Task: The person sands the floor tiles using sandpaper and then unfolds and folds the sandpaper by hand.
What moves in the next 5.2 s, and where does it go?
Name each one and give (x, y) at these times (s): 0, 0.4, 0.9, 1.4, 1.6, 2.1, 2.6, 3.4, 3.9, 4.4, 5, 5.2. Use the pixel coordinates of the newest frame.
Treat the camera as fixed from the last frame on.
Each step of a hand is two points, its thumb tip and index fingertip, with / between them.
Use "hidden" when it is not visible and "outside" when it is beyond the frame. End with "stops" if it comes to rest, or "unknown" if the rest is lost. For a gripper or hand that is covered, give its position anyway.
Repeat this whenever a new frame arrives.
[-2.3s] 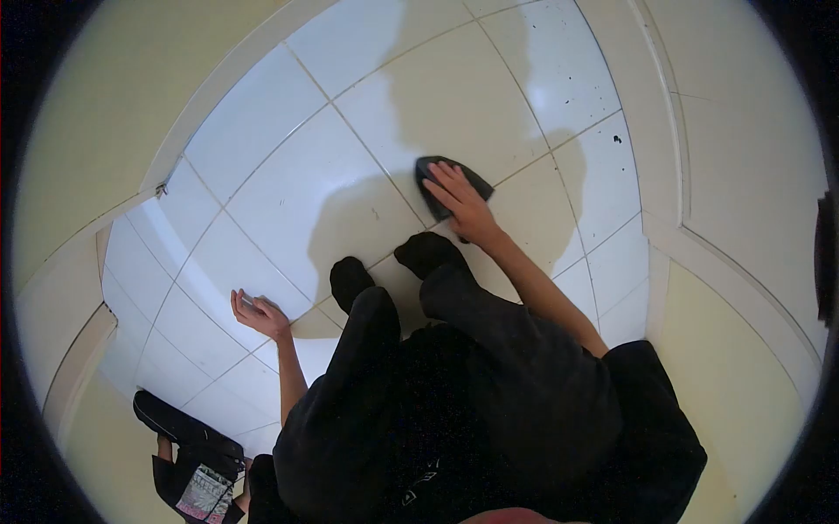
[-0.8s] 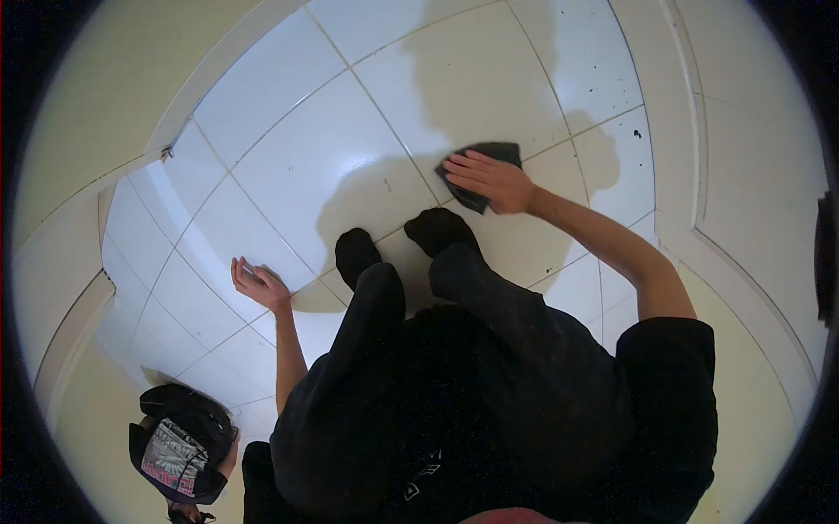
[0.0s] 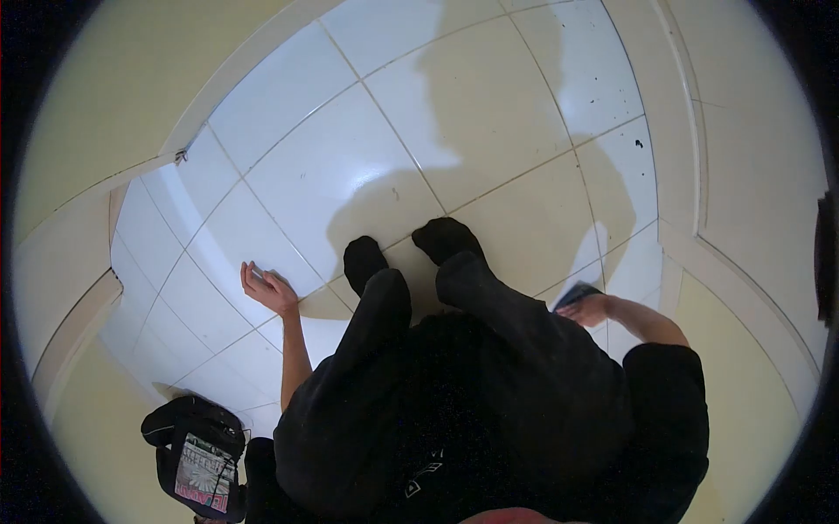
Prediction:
dark gray sandpaper sheet: (578, 297) (556, 240) (385, 97) (519, 115) (556, 148) (608, 252) (502, 178) (551, 104) (610, 202) (598, 271) (538, 252) (555, 275)
right hand: (578, 325)/(560, 324) (560, 258)/(542, 238) (373, 110)/(350, 87) (506, 120)/(525, 83) (547, 152)/(570, 123) (606, 258)/(623, 244) (486, 191)/(488, 151) (543, 101)/(561, 74) (609, 205)/(628, 188) (598, 279)/(609, 256) (528, 269)/(543, 235) (551, 285)/(566, 259)

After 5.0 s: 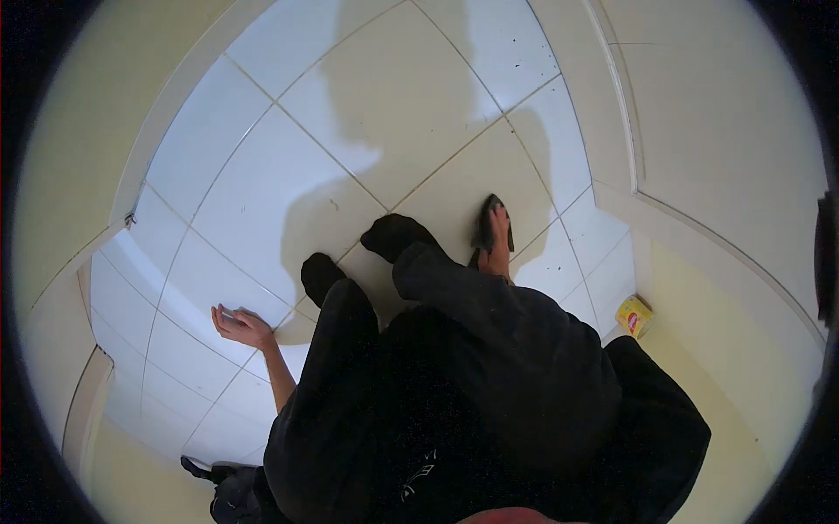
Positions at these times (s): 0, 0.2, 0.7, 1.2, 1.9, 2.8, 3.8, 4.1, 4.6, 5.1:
dark gray sandpaper sheet: (490, 227) (514, 246) (538, 264) (348, 111) (365, 30) (374, 26) outside outside (389, 10) outside
left hand: (234, 311)/(217, 308) (232, 312)/(218, 306) (232, 313)/(218, 306) (231, 313)/(217, 306) (230, 314)/(215, 308) (221, 135)/(208, 122) (218, 142)/(208, 128) unknown
right hand: (485, 245)/(491, 209) (511, 256)/(521, 227) (542, 272)/(541, 252) (347, 132)/(308, 112) (351, 41)/(337, 7) (361, 44)/(345, 12) (303, 14)/outside outside (388, 25)/outside outside

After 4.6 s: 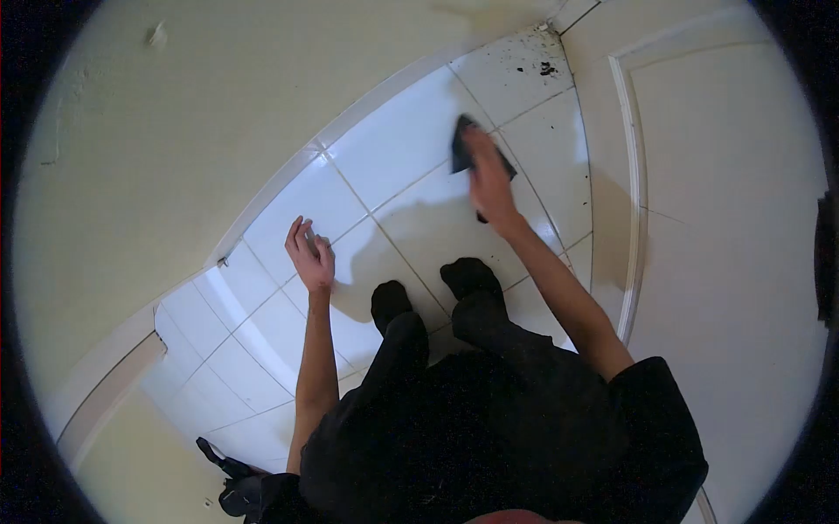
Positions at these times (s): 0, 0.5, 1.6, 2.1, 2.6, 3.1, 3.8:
dark gray sandpaper sheet: (477, 155) (464, 107) (475, 118) (484, 85) (538, 168) (543, 197) (588, 115)
right hand: (475, 168)/(467, 133) (444, 120)/(441, 88) (451, 130)/(453, 99) (467, 79)/(476, 57) (545, 170)/(540, 150) (549, 198)/(540, 176) (592, 118)/(599, 102)

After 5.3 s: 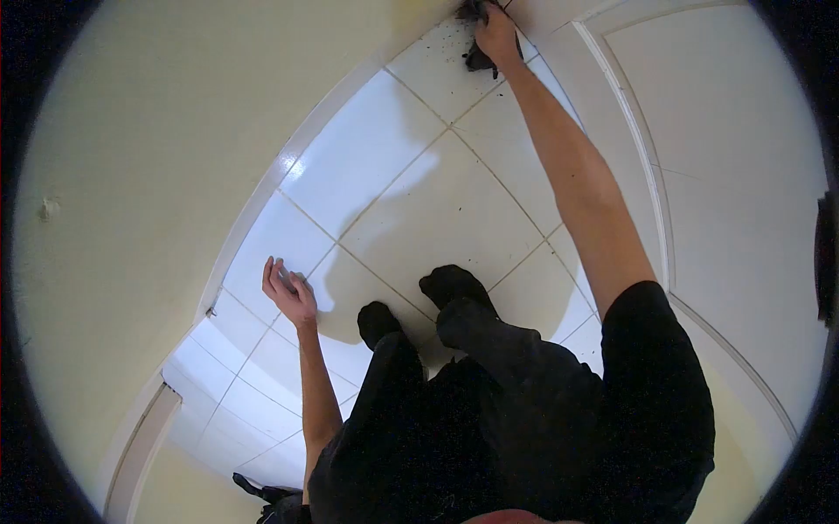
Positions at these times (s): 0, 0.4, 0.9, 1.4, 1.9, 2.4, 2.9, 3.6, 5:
dark gray sandpaper sheet: (482, 37) (505, 48) (482, 35) (481, 37) (481, 36) (483, 62) (468, 43) (500, 36) (511, 65)
right hand: (485, 18)/(481, 2) (501, 32)/(497, 15) (482, 11)/outside (488, 16)/(478, 2) (490, 18)/(488, 2) (484, 49)/(475, 30) (465, 32)/(458, 13) (494, 21)/(485, 2) (517, 67)/(509, 41)

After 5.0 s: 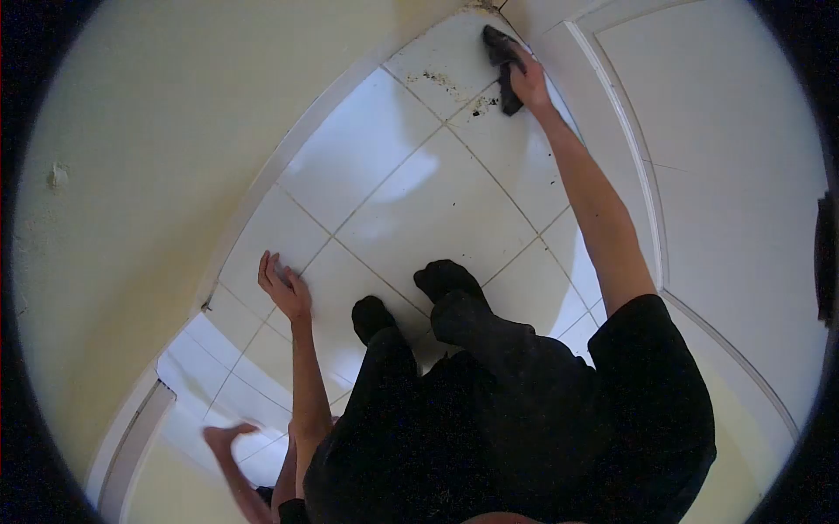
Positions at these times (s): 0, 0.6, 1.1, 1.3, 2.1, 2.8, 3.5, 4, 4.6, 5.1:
dark gray sandpaper sheet: (506, 64) (449, 100) (440, 69) (408, 104) (419, 94) (436, 114) (372, 141) (455, 86) (394, 155) (481, 118)
right hand: (512, 66)/(504, 41) (460, 96)/(452, 75) (442, 65)/(432, 39) (419, 101)/(394, 74) (420, 89)/(408, 72) (442, 98)/(439, 90) (371, 138)/(355, 119) (457, 81)/(452, 73) (400, 154)/(402, 140) (485, 116)/(483, 108)

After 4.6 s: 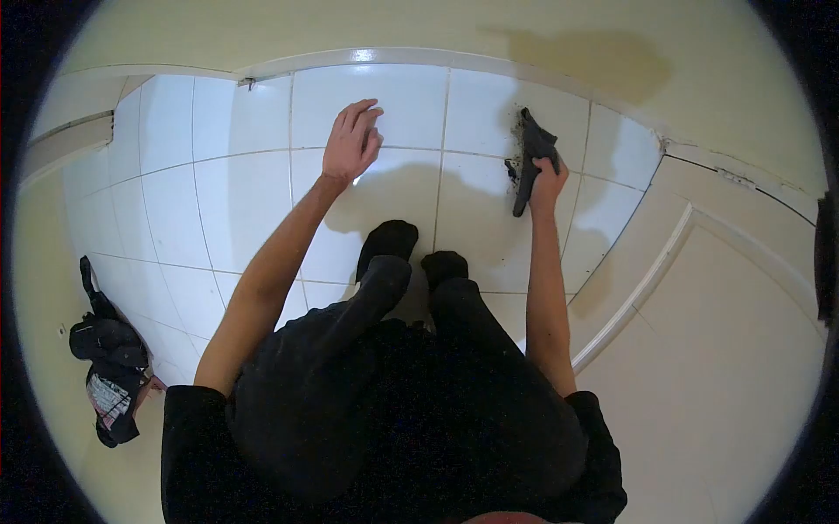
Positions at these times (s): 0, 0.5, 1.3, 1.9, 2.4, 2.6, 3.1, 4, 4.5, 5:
dark gray sandpaper sheet: (534, 153) (596, 195) (583, 177) (567, 180) (570, 171) (578, 167) (605, 180) (630, 152) (571, 168) (556, 168)
left hand: (373, 132)/(378, 111) (372, 132)/(378, 112) (431, 126)/(446, 121) (543, 180)/(548, 156) (524, 161)/(526, 123) (513, 155)/(506, 118) (546, 128)/(560, 106) (572, 87)/(550, 75) (555, 145)/(554, 55) (502, 143)/(540, 106)
right hand: (542, 158)/(547, 151) (601, 197)/(603, 191) (604, 159)/(606, 151) (601, 152)/(578, 147) (611, 171)/(600, 160) (646, 179)/(633, 168) (664, 190)/(657, 167) (709, 184)/(695, 178) (649, 181)/(675, 162) (616, 190)/(627, 178)

